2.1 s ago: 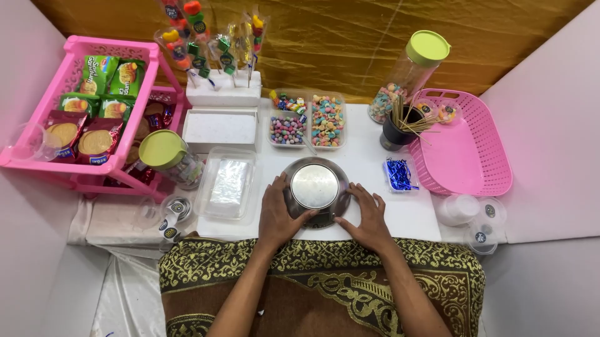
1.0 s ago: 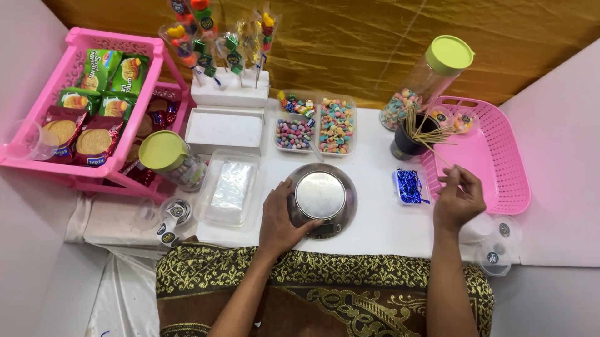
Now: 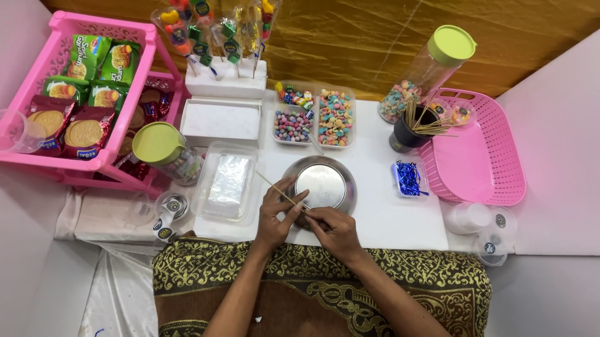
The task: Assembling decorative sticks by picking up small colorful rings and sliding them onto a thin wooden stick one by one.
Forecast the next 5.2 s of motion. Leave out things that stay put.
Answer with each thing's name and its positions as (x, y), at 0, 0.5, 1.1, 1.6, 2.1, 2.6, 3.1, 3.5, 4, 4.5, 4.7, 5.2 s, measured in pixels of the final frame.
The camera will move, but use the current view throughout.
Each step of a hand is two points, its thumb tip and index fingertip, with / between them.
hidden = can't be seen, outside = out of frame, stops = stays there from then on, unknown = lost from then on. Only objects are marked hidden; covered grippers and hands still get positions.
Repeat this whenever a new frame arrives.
clear divided tray of colorful candies: (313, 117) (313, 117) (323, 122) (318, 125) (311, 120) (320, 122) (310, 124) (304, 126) (310, 126) (317, 121) (318, 124) (327, 124)
right hand: (308, 217)/(306, 214) (362, 136)/(359, 134) (356, 150)/(362, 146) (336, 155)/(335, 156) (372, 110)/(372, 115) (370, 121)/(360, 120) (356, 134)/(354, 140) (353, 119)/(346, 137) (348, 126)/(347, 119) (346, 138)/(348, 139) (344, 145)/(346, 145) (343, 147)/(339, 151)

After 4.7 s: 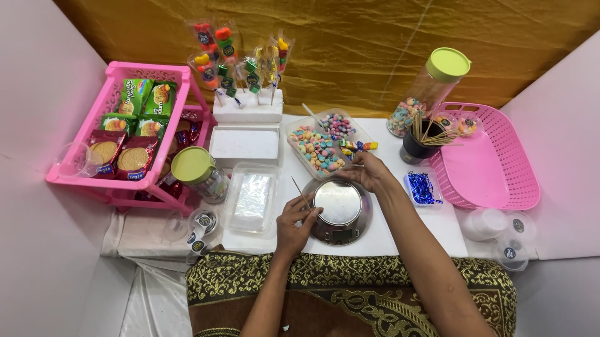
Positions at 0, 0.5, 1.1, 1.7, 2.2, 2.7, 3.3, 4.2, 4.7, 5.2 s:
thin wooden skewer: (304, 197) (306, 201) (305, 200) (309, 200) (309, 201) (306, 201) (304, 200) (305, 200) (307, 200) (302, 212)
small yellow candy: (373, 146) (373, 146) (373, 146) (373, 146) (373, 146) (373, 146) (373, 146) (384, 143) (390, 142) (372, 181)
left hand: (319, 210)/(322, 208) (321, 212)/(324, 211) (320, 212)/(324, 210) (323, 216)/(325, 211) (323, 215)/(325, 210) (322, 214)/(324, 210) (322, 214)/(321, 212) (323, 213)/(323, 210) (323, 212)/(323, 210) (306, 214)/(313, 212)
right hand: (355, 162)/(357, 162) (354, 163)/(351, 168) (374, 158)/(374, 162) (368, 173)/(368, 178) (369, 172)/(371, 176) (368, 177)/(372, 181) (371, 176)/(388, 159) (372, 169)/(378, 162) (382, 171)/(385, 161) (363, 196)/(366, 190)

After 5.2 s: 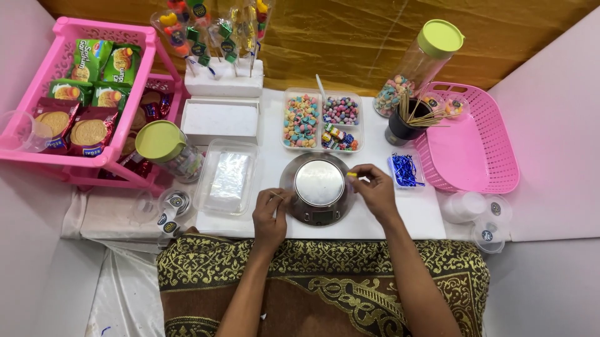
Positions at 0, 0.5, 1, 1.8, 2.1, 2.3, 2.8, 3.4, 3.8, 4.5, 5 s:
thin wooden skewer: (283, 195) (302, 190) (312, 190) (313, 194) (313, 195) (312, 194) (308, 195) (309, 195) (308, 195) (304, 199) (304, 199)
small yellow candy: (352, 174) (333, 179) (331, 175) (329, 175) (329, 175) (327, 175) (328, 176) (329, 181) (328, 182) (327, 186) (327, 187)
left hand: (287, 196)/(295, 194) (299, 208)/(299, 194) (298, 210)/(304, 198) (297, 213)/(307, 202) (298, 213)/(307, 202) (298, 214)/(307, 201) (289, 213)/(297, 205) (286, 211)/(296, 204) (284, 210)/(295, 205) (282, 211)/(287, 208) (280, 207)/(287, 204)
right hand: (348, 178)/(352, 171) (338, 176)/(338, 173) (333, 179)/(333, 172) (331, 179)/(333, 175) (331, 179)/(332, 176) (331, 180)/(331, 177) (330, 182)/(330, 169) (329, 185)/(329, 175) (329, 185)/(329, 176) (328, 188)/(327, 180) (327, 189)/(327, 181)

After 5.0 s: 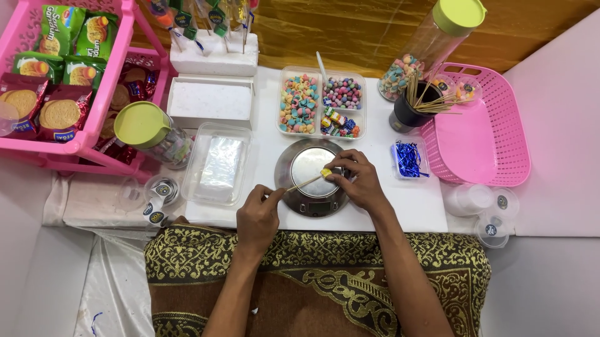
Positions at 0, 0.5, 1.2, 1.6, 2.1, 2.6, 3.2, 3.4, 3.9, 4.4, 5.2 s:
left hand: (275, 194)/(282, 191) (279, 195)/(283, 195) (283, 194)/(285, 196) (284, 193)/(287, 196) (287, 191)/(290, 193) (291, 187)/(291, 194) (293, 183)/(291, 188) (294, 186)/(292, 187) stops

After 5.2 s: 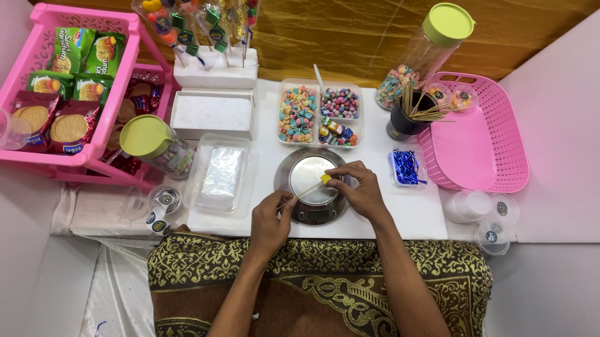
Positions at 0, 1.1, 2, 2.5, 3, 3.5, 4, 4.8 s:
small yellow candy: (325, 179) (327, 184) (323, 187) (319, 189) stops
left hand: (295, 197)/(293, 201) (289, 208)/(292, 206) (287, 206)/(290, 208) (290, 209)/(285, 212) (287, 205)/(288, 209) (291, 208)/(288, 213) (293, 207)/(292, 211) (295, 204)/(294, 210)
right hand: (327, 184)/(327, 172) (327, 187)/(328, 179) (324, 191)/(325, 182) (321, 194)/(322, 186) (320, 195)/(321, 187) stops

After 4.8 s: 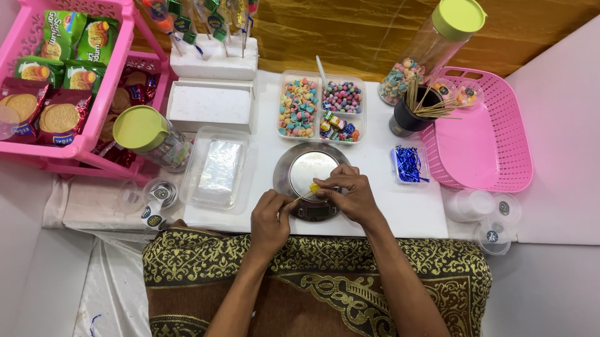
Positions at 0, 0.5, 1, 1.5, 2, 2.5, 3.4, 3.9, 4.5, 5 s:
thin wooden skewer: (303, 197) (306, 192) (313, 193) (315, 196) (316, 193) (311, 189) (314, 190) (312, 194) (310, 188) (314, 197)
small yellow candy: (315, 188) (329, 177) (341, 175) (345, 181) (345, 180) (339, 174) (340, 176) (341, 177) (336, 169) (338, 175)
left hand: (294, 201)/(293, 207) (297, 201)/(293, 197) (286, 210)/(296, 211) (283, 211)/(294, 207) (282, 207)/(296, 204) (277, 209)/(289, 203) (278, 205)/(290, 203) (281, 210)/(291, 207) (283, 205)/(291, 203) (291, 212)/(301, 222)
right hand: (316, 192)/(316, 185) (329, 184)/(331, 173) (340, 180)/(341, 168) (345, 187)/(345, 177) (347, 175)/(349, 185) (345, 180)/(343, 166) (342, 174)/(340, 177) (339, 185)/(338, 173) (337, 173)/(337, 161) (341, 172)/(340, 170)

